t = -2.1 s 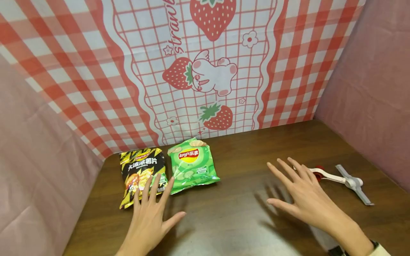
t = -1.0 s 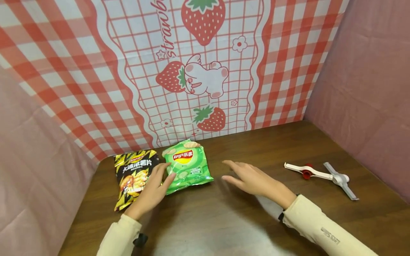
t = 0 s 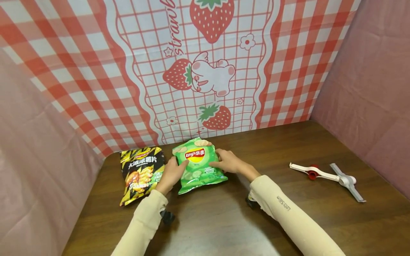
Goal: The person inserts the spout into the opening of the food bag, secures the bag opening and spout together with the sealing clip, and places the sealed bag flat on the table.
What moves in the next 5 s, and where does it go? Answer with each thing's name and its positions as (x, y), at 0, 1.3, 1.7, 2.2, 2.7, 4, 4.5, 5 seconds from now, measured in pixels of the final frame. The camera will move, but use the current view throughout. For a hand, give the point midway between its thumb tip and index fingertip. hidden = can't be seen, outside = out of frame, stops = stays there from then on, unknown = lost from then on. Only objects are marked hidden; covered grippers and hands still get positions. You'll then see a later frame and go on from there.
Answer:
green Lay's chip bag: (199, 166) (210, 169) (213, 172) (219, 181) (227, 199) (235, 211) stops
left hand: (187, 159) (197, 161) (197, 164) (198, 174) (206, 185) (213, 189) (208, 186) (227, 176)
right hand: (214, 158) (228, 158) (236, 163) (253, 180) (263, 195) (264, 205) (295, 171) (308, 168)

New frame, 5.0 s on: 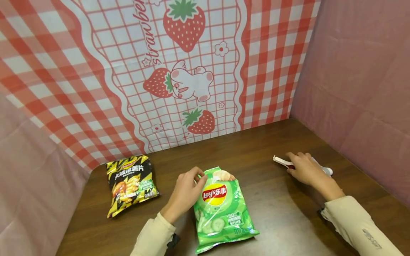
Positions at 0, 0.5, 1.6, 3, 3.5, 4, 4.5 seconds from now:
white sealing clip: (287, 164) (289, 169) (234, 174) (221, 172) (217, 169) (218, 169) (214, 170)
red spout: (291, 168) hidden hidden (226, 179) (225, 175) stops
left hand: (211, 177) (233, 172) (219, 176) (213, 170) (211, 169) (209, 169) (207, 168)
right hand: (289, 162) (284, 170) (233, 178) (228, 168) stops

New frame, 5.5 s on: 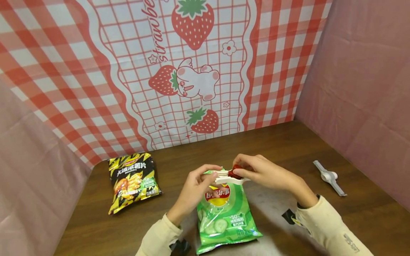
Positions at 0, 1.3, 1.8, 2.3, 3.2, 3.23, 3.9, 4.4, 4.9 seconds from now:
green Lay's chip bag: (223, 210) (223, 210) (223, 210) (223, 210) (223, 210) (223, 210) (223, 210) (223, 210) (217, 196)
white sealing clip: (234, 178) (258, 187) (260, 193) (256, 204) (253, 216) (253, 216) (269, 212) stops
red spout: (235, 172) (266, 184) (263, 185) (256, 195) (246, 189) (246, 189) (258, 173) (259, 172) (255, 168)
left hand: (224, 170) (236, 190) (251, 206) (247, 221) (238, 229) (239, 230) (254, 224) (233, 198) (197, 163)
right hand: (237, 171) (266, 184) (265, 186) (258, 194) (246, 186) (247, 185) (259, 170) (260, 169) (257, 166)

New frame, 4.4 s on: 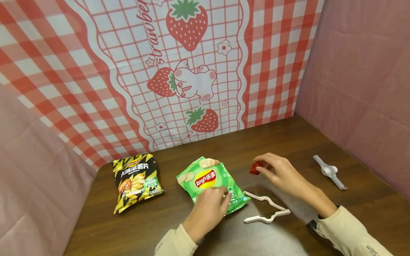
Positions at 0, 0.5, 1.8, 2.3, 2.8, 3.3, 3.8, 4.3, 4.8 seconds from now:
green Lay's chip bag: (211, 191) (212, 192) (209, 188) (209, 181) (208, 176) (209, 182) (211, 185) (210, 185) (211, 188)
red spout: (257, 168) (254, 164) (248, 150) (248, 149) (243, 151) (239, 156) (233, 159) (231, 161) (229, 164)
left hand: (232, 194) (197, 161) (200, 152) (204, 154) (205, 156) (207, 159) (209, 162) (208, 161) (218, 159)
right hand: (258, 165) (255, 162) (250, 147) (249, 144) (246, 148) (242, 152) (239, 154) (236, 161) (233, 163)

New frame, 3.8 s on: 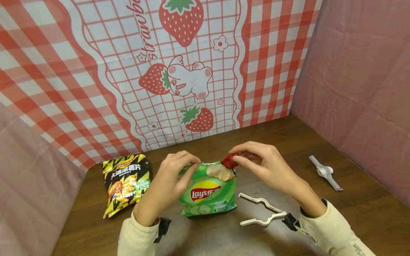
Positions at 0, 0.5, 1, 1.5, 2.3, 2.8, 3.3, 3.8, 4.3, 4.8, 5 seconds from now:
green Lay's chip bag: (207, 189) (206, 190) (207, 193) (207, 196) (202, 200) (200, 203) (201, 204) (199, 205) (197, 208) (198, 205) (197, 203)
red spout: (230, 161) (228, 163) (225, 167) (226, 171) (224, 176) (223, 177) (223, 181) (221, 181) (220, 184) (217, 179) (215, 177)
left hand: (205, 165) (204, 164) (215, 162) (221, 166) (218, 174) (215, 178) (215, 180) (212, 179) (212, 184) (209, 180) (206, 178)
right hand: (236, 157) (233, 163) (230, 165) (230, 168) (227, 177) (220, 179) (217, 186) (219, 184) (217, 187) (228, 181) (239, 184)

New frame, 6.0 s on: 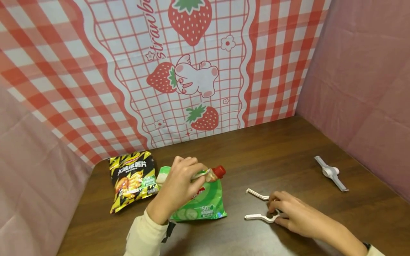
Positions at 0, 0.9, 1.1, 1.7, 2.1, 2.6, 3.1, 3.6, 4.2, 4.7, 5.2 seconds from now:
white sealing clip: (268, 209) (264, 201) (261, 196) (239, 191) (231, 186) (218, 179) (214, 176) stops
right hand: (274, 217) (273, 210) (268, 205) (250, 200) (243, 195) (232, 189) (227, 185) (228, 186) (222, 174) (218, 180) (219, 180)

